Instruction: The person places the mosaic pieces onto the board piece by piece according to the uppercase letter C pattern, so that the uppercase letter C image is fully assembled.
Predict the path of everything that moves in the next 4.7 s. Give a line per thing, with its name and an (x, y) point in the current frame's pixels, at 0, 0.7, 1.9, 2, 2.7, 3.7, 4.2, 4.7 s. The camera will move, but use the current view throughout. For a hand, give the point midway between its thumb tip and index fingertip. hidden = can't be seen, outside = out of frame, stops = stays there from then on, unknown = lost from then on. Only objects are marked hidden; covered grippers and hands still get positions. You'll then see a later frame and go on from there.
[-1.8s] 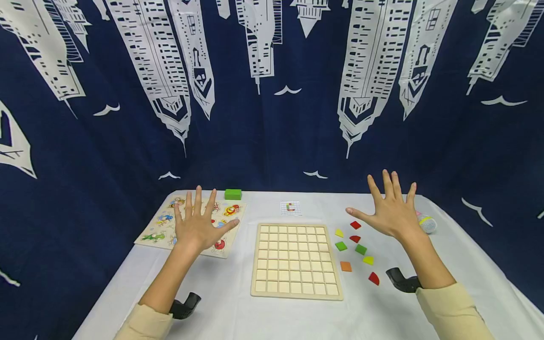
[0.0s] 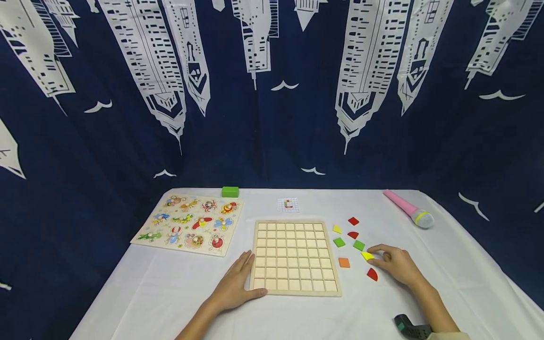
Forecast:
yellow quarter-circle mosaic piece: (367, 256) (325, 222) (299, 234) stops
red square mosaic piece: (354, 221) (354, 221) (354, 221) (354, 221) (353, 220) (294, 222) (290, 233) (291, 234)
right hand: (374, 256) (331, 225) (306, 235) (308, 233) (360, 222) (303, 222) (297, 233) (319, 225)

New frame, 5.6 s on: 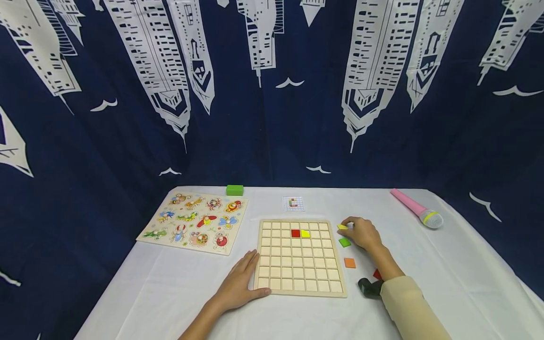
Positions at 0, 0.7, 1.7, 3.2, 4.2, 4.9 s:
yellow quarter-circle mosaic piece: (343, 227) (341, 224) (285, 230) stops
green square mosaic piece: (345, 242) (345, 242) (345, 242) (344, 242) (308, 233) (286, 241)
right hand: (348, 228) (348, 224) (293, 230) (351, 235) (317, 234) (294, 242)

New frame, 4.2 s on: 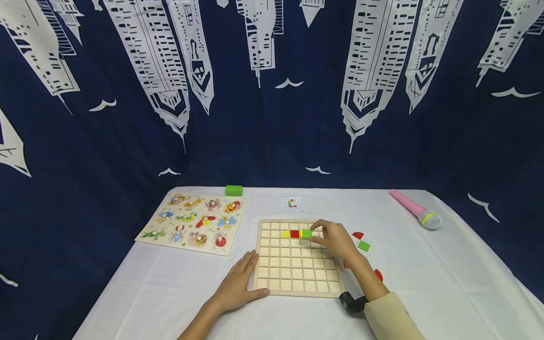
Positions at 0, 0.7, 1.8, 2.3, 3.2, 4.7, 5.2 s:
green square mosaic piece: (307, 233) (285, 242) stops
green square mosaic piece: (364, 246) (364, 246) (364, 246) (364, 246) (352, 240) (285, 251) (285, 251)
right hand: (316, 235) (293, 242) (309, 239) (369, 240) (360, 241) (294, 248) (346, 237)

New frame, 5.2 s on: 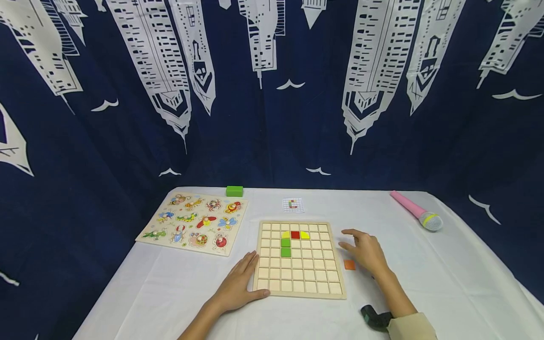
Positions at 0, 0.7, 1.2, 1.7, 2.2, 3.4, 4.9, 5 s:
red quarter-circle mosaic piece: (358, 236) (358, 235) (355, 235) (355, 236) (337, 234) (286, 261) stops
orange square mosaic piece: (349, 265) (349, 265) (349, 265) (349, 265) (349, 265) (349, 265) (327, 256) (319, 257)
right hand: (347, 238) (365, 241) (362, 237) (365, 238) (346, 236) (295, 262) (333, 257) (324, 258)

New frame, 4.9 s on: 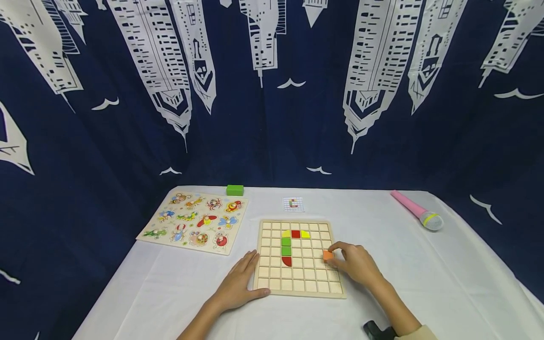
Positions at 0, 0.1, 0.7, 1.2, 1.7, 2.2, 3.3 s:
orange square mosaic piece: (327, 255) (319, 257) (298, 260) stops
red quarter-circle mosaic piece: (379, 276) (379, 276) (379, 276) (379, 276) (379, 276) (379, 276) (364, 271)
right hand: (334, 256) (325, 257) (303, 262) (305, 261) (346, 259) (387, 269) (371, 271)

